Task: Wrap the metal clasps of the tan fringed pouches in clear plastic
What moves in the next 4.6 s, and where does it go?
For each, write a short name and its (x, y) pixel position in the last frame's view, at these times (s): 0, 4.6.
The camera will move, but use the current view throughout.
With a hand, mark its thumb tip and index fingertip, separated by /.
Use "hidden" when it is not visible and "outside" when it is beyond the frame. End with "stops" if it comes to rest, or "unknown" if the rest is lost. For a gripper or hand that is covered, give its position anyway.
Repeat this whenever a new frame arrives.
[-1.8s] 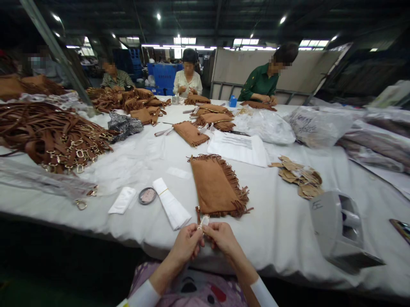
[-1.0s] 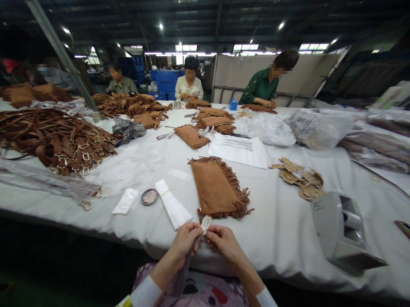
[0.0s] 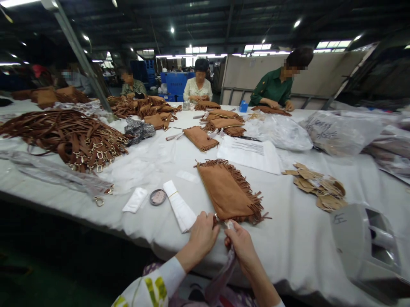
left hand: (216, 224)/(214, 221) (144, 183)/(144, 189)

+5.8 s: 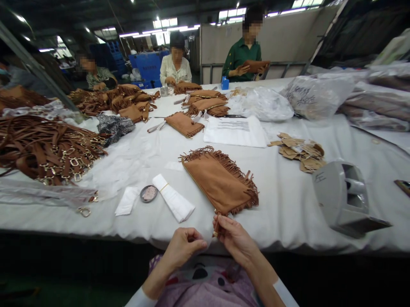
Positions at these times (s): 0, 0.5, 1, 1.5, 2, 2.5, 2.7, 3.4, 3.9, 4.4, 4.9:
plastic-sleeved wrist strap with clasp: hidden hidden hidden (269, 238) (260, 215) (261, 215) (262, 215) (262, 215) (263, 216) (259, 219) (259, 219)
small clear plastic sleeve: (204, 248) (205, 248) (207, 245) (207, 250) (203, 250) (202, 248) (202, 245) (210, 232) (209, 232) (202, 237) (202, 238)
left hand: (206, 243)/(202, 244) (207, 246)/(206, 247) (214, 238)/(211, 242) (216, 231)/(213, 243) (210, 235)/(206, 248) (207, 235)/(205, 245) (209, 231)/(207, 240) (213, 232)/(212, 232) (214, 220)/(211, 228) (211, 219)/(208, 225) (210, 219)/(207, 224)

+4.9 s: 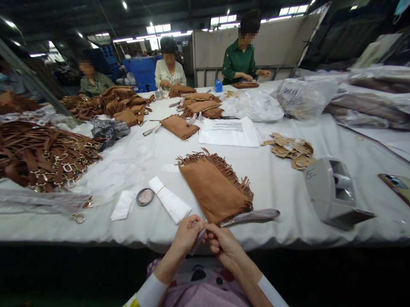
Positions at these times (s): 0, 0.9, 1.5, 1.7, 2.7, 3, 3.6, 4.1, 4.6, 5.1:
plastic-sleeved wrist strap with clasp: (254, 217) (254, 217) (256, 215) (262, 215) (259, 219) stops
small clear plastic sleeve: (199, 238) (206, 232) (203, 234) (212, 229) (213, 234) (213, 233) (212, 236) (206, 235) (207, 234) (209, 236)
piece of clear tape: hidden hidden hidden hidden (371, 219) (371, 215) (353, 244) (217, 231) (209, 231) (210, 233)
left hand: (207, 219)/(204, 224) (199, 240)/(208, 226) (210, 234)/(208, 235) (215, 227)/(214, 237) (216, 231)/(212, 246) (216, 232)/(211, 246) (213, 230)/(209, 241) (211, 233)/(212, 238) (208, 232)/(211, 239) (209, 227)/(209, 238)
right hand: (205, 223)/(209, 231) (209, 224)/(209, 230) (207, 222)/(208, 230) (212, 225)/(215, 234) (382, 213)/(379, 214) (373, 211)/(371, 214) (357, 226)/(353, 235) (219, 232)/(220, 240) (212, 226)/(212, 236) (210, 227)/(215, 238)

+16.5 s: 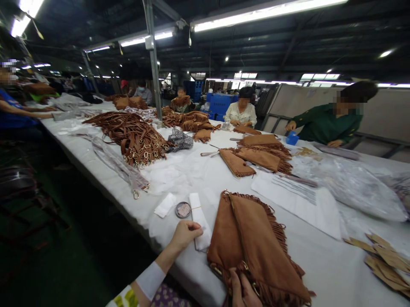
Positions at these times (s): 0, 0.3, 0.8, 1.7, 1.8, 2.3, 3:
long clear plastic sleeve: (200, 225) (201, 233) (208, 303) (223, 288) (222, 289) outside outside
left hand: (202, 229)/(201, 231) (201, 222)/(204, 228) (222, 275)/(212, 287) (232, 280)/(231, 285) (230, 276)/(225, 287) outside (238, 303)/outside

